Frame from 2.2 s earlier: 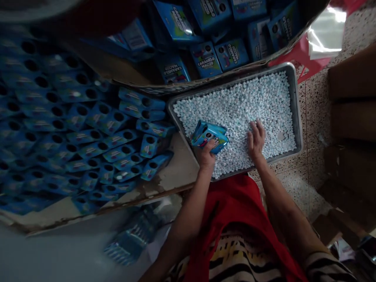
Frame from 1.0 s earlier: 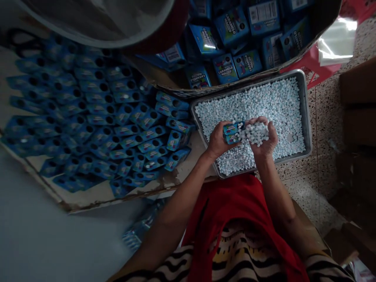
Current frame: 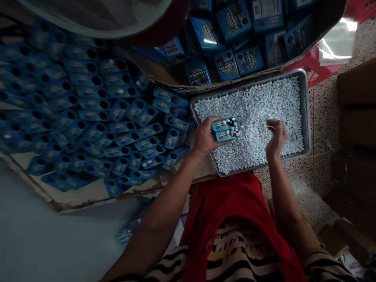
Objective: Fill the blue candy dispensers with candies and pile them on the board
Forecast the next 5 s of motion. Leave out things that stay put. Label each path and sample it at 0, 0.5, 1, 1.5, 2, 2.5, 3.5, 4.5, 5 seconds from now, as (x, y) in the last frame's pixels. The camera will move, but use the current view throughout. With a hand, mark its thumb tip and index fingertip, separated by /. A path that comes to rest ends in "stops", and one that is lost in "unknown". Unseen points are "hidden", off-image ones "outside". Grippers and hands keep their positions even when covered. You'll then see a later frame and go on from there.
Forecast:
blue candy dispenser: (223, 125) (234, 120) (234, 123) (231, 118) (220, 127) (225, 128) (214, 125) (229, 125) (233, 126)
blue candy dispenser: (226, 136) (229, 134) (233, 132) (234, 129) (222, 137) (228, 138) (219, 135) hidden hidden
left hand: (231, 139)/(220, 120) (232, 128)/(230, 114) (243, 135)/(236, 118) (241, 135)/(230, 115) (225, 140)/(217, 123) (235, 142)/(225, 123) (227, 141)/(211, 121) (237, 133)/(229, 119) (239, 132)/(234, 120)
right hand: (281, 121)/(268, 122) (243, 108)/(246, 103) (242, 120)/(238, 121) (251, 146)/(254, 138) (244, 125)/(247, 118) (258, 116)/(249, 121) (239, 123)/(243, 110) (282, 100)/(266, 114) (278, 102)/(270, 111)

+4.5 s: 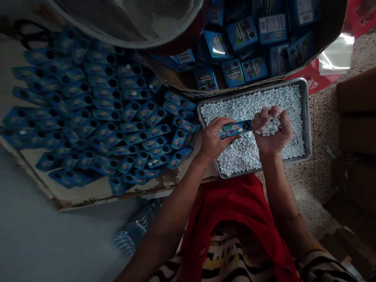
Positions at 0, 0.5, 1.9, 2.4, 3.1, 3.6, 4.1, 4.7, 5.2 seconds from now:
blue candy dispenser: (236, 128) (239, 129) (213, 118) (213, 118) (214, 118) (203, 150) (70, 231) (94, 190) hidden
blue candy dispenser: hidden hidden (224, 143) (222, 140) (214, 139) (212, 161) (124, 220) (110, 194) hidden
left hand: (242, 136)/(236, 123) (244, 135)/(240, 124) (227, 144)/(223, 138) (222, 143)/(219, 137) (211, 142)/(210, 134) (213, 166)/(209, 158) (119, 234)/(114, 227) (95, 191)/(66, 198) (113, 154)/(79, 141)
right hand: (287, 107)/(272, 119) (282, 108)/(274, 116) (231, 131)/(228, 140) (251, 134)/(241, 138) (226, 123)/(223, 109) (218, 151)/(218, 144) (140, 196)/(121, 197) (174, 164)/(167, 164) (266, 88)/(261, 89)

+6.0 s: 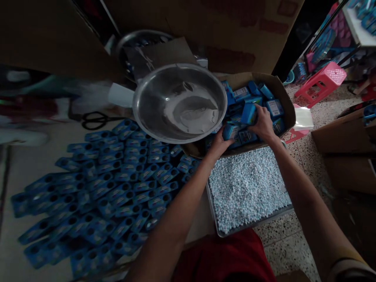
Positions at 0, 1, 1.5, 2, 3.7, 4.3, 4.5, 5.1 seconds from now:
blue candy dispenser: (230, 132) (227, 171) hidden hidden hidden (244, 189) (239, 190) (240, 191)
blue candy dispenser: (249, 114) (248, 183) (257, 197) (252, 184) hidden (247, 198) (241, 199) (243, 201)
left hand: (235, 140)/(230, 125) (239, 181)/(231, 170) unknown
right hand: (249, 127)/(253, 107) (253, 193)/(259, 171) (260, 199)/(256, 179) (253, 183)/(250, 172) (256, 186)/(255, 176) (267, 175)/(263, 176) (271, 183)/(266, 186) (273, 179)/(260, 181)

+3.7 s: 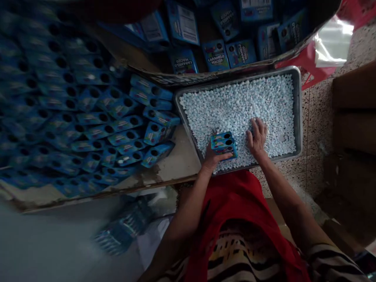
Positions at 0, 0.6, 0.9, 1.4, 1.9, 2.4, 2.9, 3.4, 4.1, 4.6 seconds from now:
blue candy dispenser: hidden (230, 133) (225, 135) (226, 136) (225, 132) (206, 120) (238, 123) (222, 126) (224, 126) (215, 127)
blue candy dispenser: hidden (234, 144) (227, 145) (229, 146) (229, 141) (210, 131) (238, 134) (225, 137) (226, 135) (218, 137)
right hand: (248, 134)/(249, 122) (264, 120)/(259, 122) (266, 126)/(258, 129) (270, 117)/(251, 119) (256, 119)/(234, 125) (255, 106)/(256, 101) (256, 109)/(251, 110) (257, 116)/(247, 120) (250, 110)/(237, 116) (265, 114)/(254, 116)

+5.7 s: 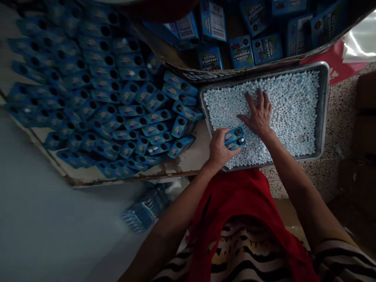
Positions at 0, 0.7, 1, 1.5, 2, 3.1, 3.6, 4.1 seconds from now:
blue candy dispenser: (233, 134) (229, 125) (242, 119) (235, 116) (203, 134) (192, 135) stops
blue candy dispenser: (236, 143) (233, 141) (233, 141) (233, 141) (233, 141) (235, 136) (249, 126) (234, 123)
left hand: (238, 144)/(228, 129) (236, 130)/(227, 118) (252, 125)/(243, 113) (240, 122)/(235, 112) (208, 137)/(198, 130) (236, 139)/(234, 130) (247, 130)/(249, 119) (238, 128)/(239, 117)
right hand: (238, 111)/(245, 100) (298, 99)/(276, 106) (293, 87)/(268, 97) (274, 108)/(270, 111) (253, 141)/(256, 124) (282, 111)/(278, 116) (283, 106)/(271, 117) (286, 106)/(281, 112)

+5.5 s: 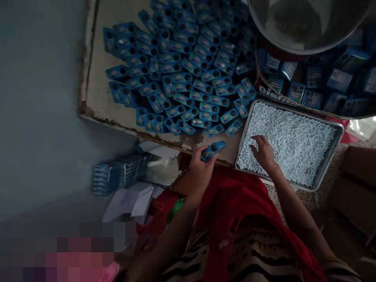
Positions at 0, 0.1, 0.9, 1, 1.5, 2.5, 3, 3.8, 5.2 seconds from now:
blue candy dispenser: (213, 150) (198, 149) (207, 143) stops
blue candy dispenser: (295, 92) (295, 92) (295, 92) (290, 98) (308, 88) (275, 139) (273, 138) (265, 136) (264, 131)
left hand: (213, 154)/(206, 148) (203, 149)/(193, 147) (295, 100)/(300, 89) (289, 104)/(293, 91) (301, 98)/(309, 85) (267, 141)/(272, 138) (267, 140)/(271, 136) (258, 139)/(264, 135) (262, 137)/(264, 129)
right hand: (251, 145)/(250, 138) (256, 144)/(258, 135) (261, 141)/(266, 139) (263, 140)/(266, 140) (297, 142)/(289, 148) (320, 140)/(301, 142) unknown

